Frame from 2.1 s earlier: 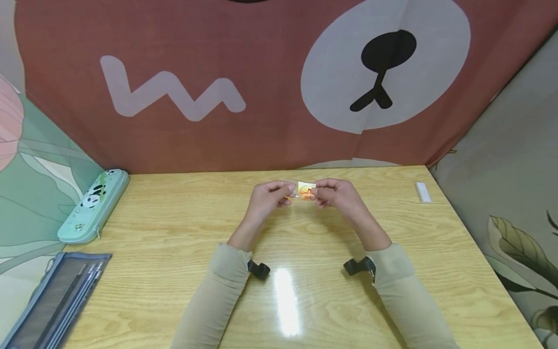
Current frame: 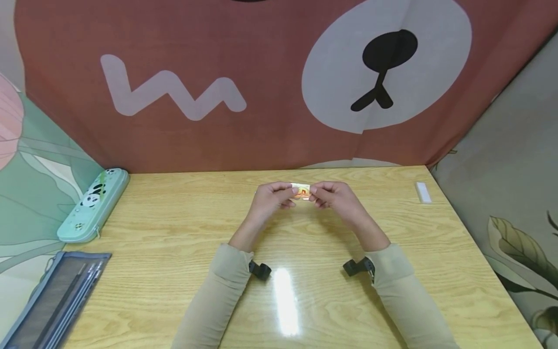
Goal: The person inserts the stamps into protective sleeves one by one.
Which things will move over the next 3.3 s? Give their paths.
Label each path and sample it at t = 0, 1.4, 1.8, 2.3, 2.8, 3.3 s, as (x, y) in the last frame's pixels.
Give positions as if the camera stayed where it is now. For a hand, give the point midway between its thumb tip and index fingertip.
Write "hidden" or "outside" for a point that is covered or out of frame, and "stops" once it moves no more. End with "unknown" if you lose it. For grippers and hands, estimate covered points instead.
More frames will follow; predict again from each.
orange and yellow stamp: (302, 192) (301, 193) (301, 192) (303, 191) (305, 191) (317, 183)
clear protective sleeve: (300, 191) (300, 193) (300, 191) (302, 190) (305, 190) (316, 183)
right hand: (311, 191) (311, 190) (310, 193) (313, 190) (316, 188) (329, 183)

